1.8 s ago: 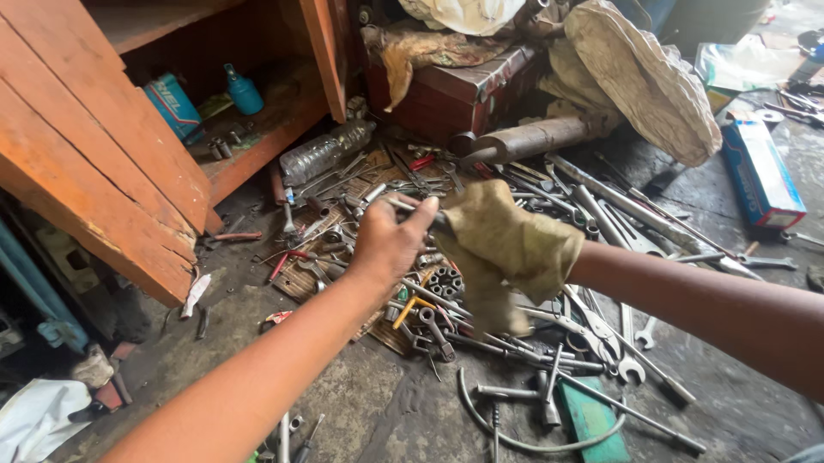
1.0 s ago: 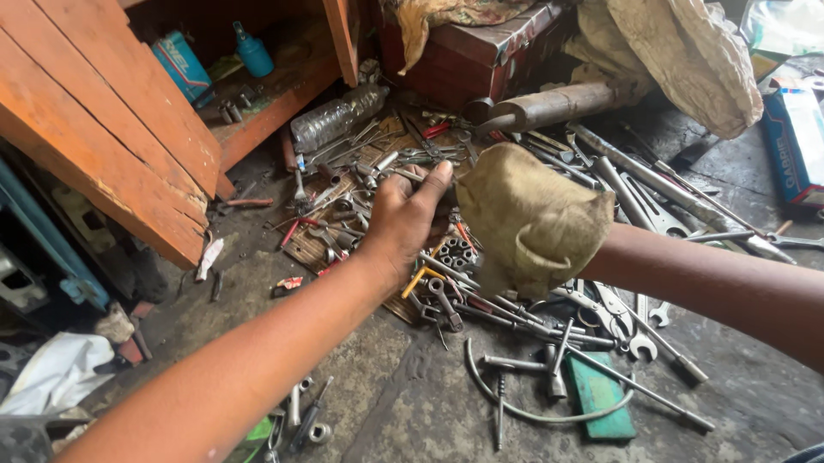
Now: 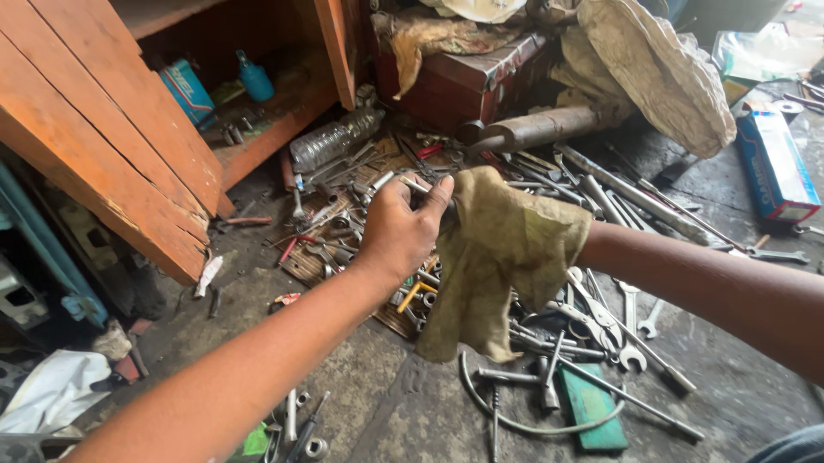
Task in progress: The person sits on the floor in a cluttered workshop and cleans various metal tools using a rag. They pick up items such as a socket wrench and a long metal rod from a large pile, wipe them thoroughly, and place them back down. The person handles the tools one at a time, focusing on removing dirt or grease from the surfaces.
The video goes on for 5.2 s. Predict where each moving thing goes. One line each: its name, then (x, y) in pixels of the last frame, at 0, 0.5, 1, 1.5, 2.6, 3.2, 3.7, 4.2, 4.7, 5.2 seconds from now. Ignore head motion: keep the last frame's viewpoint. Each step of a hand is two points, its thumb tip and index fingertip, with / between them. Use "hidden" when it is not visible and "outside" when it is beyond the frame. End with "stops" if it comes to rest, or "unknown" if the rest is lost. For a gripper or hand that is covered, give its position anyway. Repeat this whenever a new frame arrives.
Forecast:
dirty olive rag: (500, 255) (511, 259) (506, 239) (512, 253) (556, 209) (560, 209) (575, 203) (515, 145) (572, 187) (550, 302)
dark-handled tool with thin metal tip: (420, 188) (425, 176) (401, 169) (439, 198) (287, 412) (307, 442) stops
thin steel rod with end piece: (494, 424) (494, 424) (494, 424) (494, 424) (494, 424) (494, 424) (494, 424) (494, 424) (488, 431) (452, 353)
left hand: (451, 178)/(438, 208) (464, 177)/(458, 197) (437, 163)/(427, 190) (434, 177)/(430, 192) (289, 408)/(294, 398) (285, 414)/(288, 403) (326, 426)/(326, 415) (472, 410)/(508, 414) (483, 397)/(479, 398) (415, 346)/(424, 340)
right hand: (468, 240)/(456, 229) (485, 259)/(468, 243) (448, 243)/(435, 216) (496, 246)/(467, 211) (492, 247)/(482, 235) (494, 280)/(488, 271) (502, 277)/(499, 271) (514, 210)/(512, 209) (544, 193)/(543, 198) (517, 288)/(528, 285)

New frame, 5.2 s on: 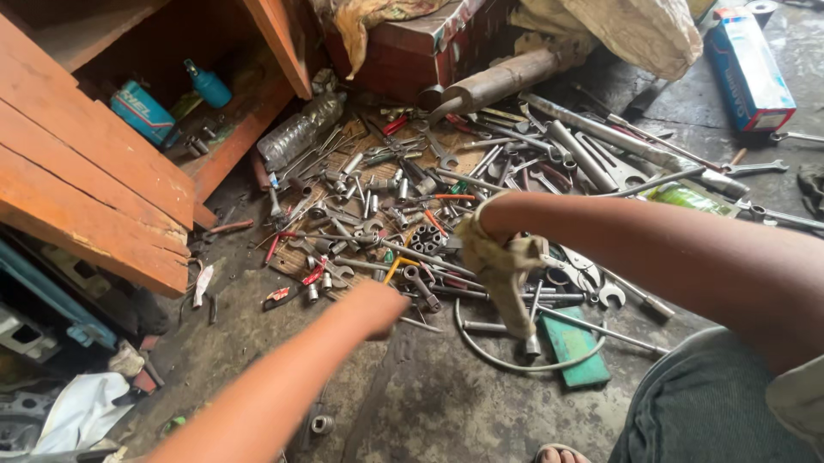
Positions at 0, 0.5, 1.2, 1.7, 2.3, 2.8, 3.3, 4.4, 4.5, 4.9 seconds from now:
dirty olive rag: (500, 264) (509, 254) (500, 350) stops
thin steel rod with end piece: (415, 323) (404, 282) (405, 225) (394, 198) (385, 189) (391, 197) (400, 211) (275, 264) (285, 267) (283, 295)
left hand: (383, 321)/(392, 315) (377, 290)/(381, 268) (416, 231)/(400, 214) (399, 210)/(384, 186) (399, 192)/(380, 186) (404, 201)/(384, 197) (397, 196)/(376, 189) (235, 255)/(232, 247) (253, 253)/(248, 248) (294, 308)/(292, 277)
right hand: (471, 255)/(482, 250) (485, 275)/(500, 273) (429, 222)/(418, 219) (404, 239)/(408, 228) (410, 222)/(412, 205) (416, 220)/(421, 201) (419, 211)/(432, 190) (618, 158)/(625, 160) (631, 159)/(645, 160) (668, 158)/(659, 159)

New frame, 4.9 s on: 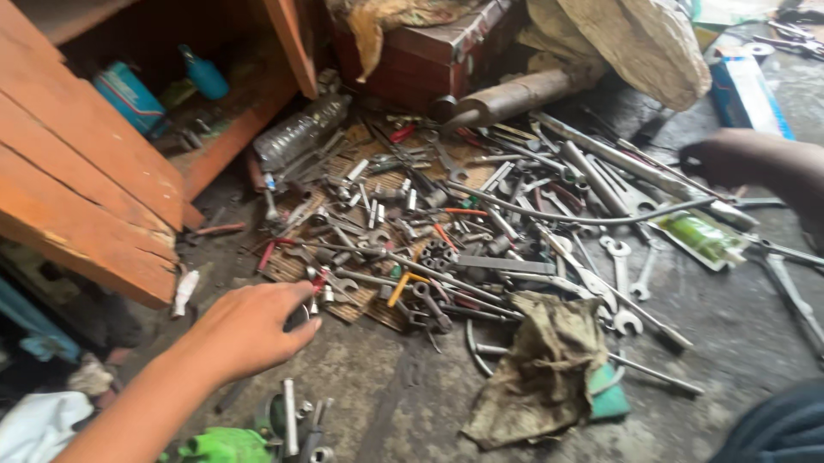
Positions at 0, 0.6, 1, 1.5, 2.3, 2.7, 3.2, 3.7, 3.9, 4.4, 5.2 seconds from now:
dirty olive rag: (541, 373) (541, 373) (541, 373) (541, 373) (520, 353) (495, 260) (463, 159) (432, 140) (435, 167) (447, 163) (445, 183)
thin steel rod with end piece: (304, 313) (348, 382) (371, 419) hidden hidden (387, 275) (373, 133) (382, 95) (385, 129) (413, 125) (404, 111)
left hand: (315, 326)/(312, 291) (361, 443)/(370, 424) (366, 438)/(371, 410) (356, 421)/(361, 407) (351, 384)/(367, 359) (370, 260)/(368, 247) (329, 121)/(321, 120) (350, 66)/(347, 69) (371, 85)/(368, 93) (397, 129)/(392, 114) (378, 91)/(358, 105)
right hand: (700, 176)/(689, 176) (638, 200)/(638, 196) (556, 315)/(549, 312) (424, 390)/(417, 386) (488, 337)/(498, 330) (475, 200)/(479, 202) (464, 88)/(447, 101) (468, 101)/(435, 92) (428, 137)/(412, 136) (441, 93)/(432, 101) (445, 87)/(433, 88)

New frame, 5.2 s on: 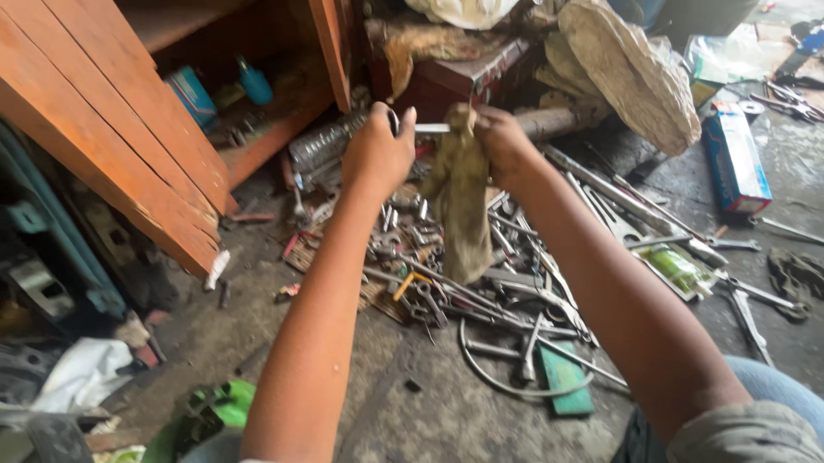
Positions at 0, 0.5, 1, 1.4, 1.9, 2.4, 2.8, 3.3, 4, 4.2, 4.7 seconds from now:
dirty olive rag: (460, 193) (465, 188) (453, 150) (459, 177) (415, 142) (427, 152) (452, 176) (420, 130) (431, 121) (438, 119) (459, 125)
thin steel rod with end piece: (430, 129) (433, 125) (413, 114) (419, 113) (385, 112) (379, 118) (410, 101) (380, 99) (382, 92) (390, 84) (380, 42)
left hand: (411, 111)/(392, 120) (424, 106)/(399, 107) (390, 91)/(387, 116) (401, 84)/(385, 100) (363, 105)/(372, 127) (355, 93)/(365, 122) (385, 62)/(378, 83) (354, 80)/(364, 106) (357, 74)/(375, 99) (358, 60)/(368, 79) (343, 14)/(338, 20)
right hand: (467, 111)/(457, 111) (477, 116)/(462, 123) (471, 94)/(464, 94) (466, 85)/(455, 97) (451, 77)/(439, 71) (454, 104)/(450, 101) (468, 79)/(459, 96) (452, 59)/(452, 75) (459, 45)/(465, 58) (465, 38)/(464, 60) (466, 8)/(453, 11)

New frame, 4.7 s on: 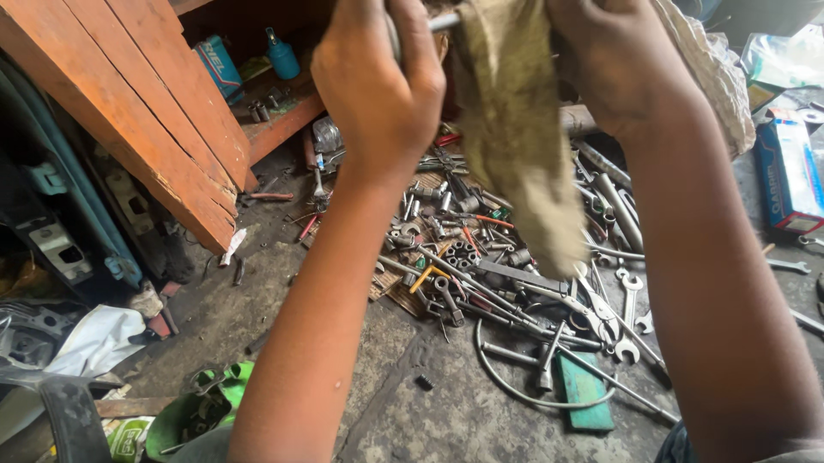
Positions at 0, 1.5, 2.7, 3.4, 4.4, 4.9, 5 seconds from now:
dirty olive rag: (518, 122) (483, 152) (485, 155) (507, 112) (516, 133) (532, 107) (526, 114)
thin steel rod with end piece: (443, 22) (430, 61) (450, 70) (460, 73) (493, 38) (500, 20) (500, 22)
left hand: outside (394, 18)/(400, 31) (424, 15)/(416, 48) (427, 31)/(434, 72) (473, 20)/outside (463, 20)/outside (458, 3)/outside
right hand: outside (533, 44)/(524, 32) (526, 55)/(519, 66) (560, 22)/(548, 27) (578, 31)/(579, 35) (597, 16)/(586, 16) (596, 23)/(585, 18)

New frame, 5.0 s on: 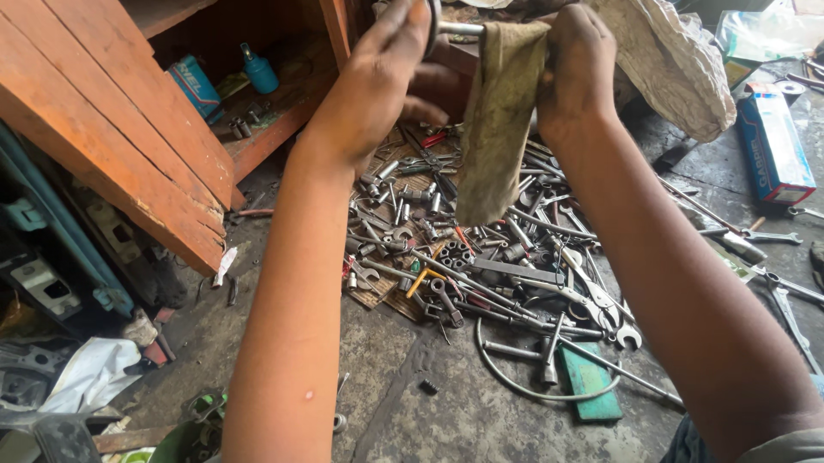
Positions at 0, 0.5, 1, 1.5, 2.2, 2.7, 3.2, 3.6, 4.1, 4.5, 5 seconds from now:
dirty olive rag: (500, 116) (503, 126) (492, 114) (477, 133) (463, 135) (476, 166) (485, 118) (499, 114) (498, 145) (489, 124) (477, 110)
thin steel rod with end piece: (461, 28) (456, 63) (432, 37) (406, 66) (393, 74) (414, 61) (438, 46) (439, 48) (428, 61) (424, 62) (415, 45)
left hand: (414, 15)/outside (439, 71)/(445, 31) (394, 34)/(409, 23) (354, 30)/(386, 69) (333, 14)/(350, 71) (409, 29)/(388, 41) (420, 32)/(403, 47) (454, 60)/(425, 21) (384, 18)/(408, 58) (387, 21)/(393, 45) (375, 15)/(387, 41)
right hand: (558, 21)/(546, 16) (541, 34)/(542, 34) (531, 15)/(520, 7) (500, 40)/(492, 57) (504, 48)/(502, 52) (487, 46)/(475, 70) (521, 9)/(512, 18) outside (524, 9)/(508, 42) (535, 1)/(528, 44) (544, 9)/(536, 35)

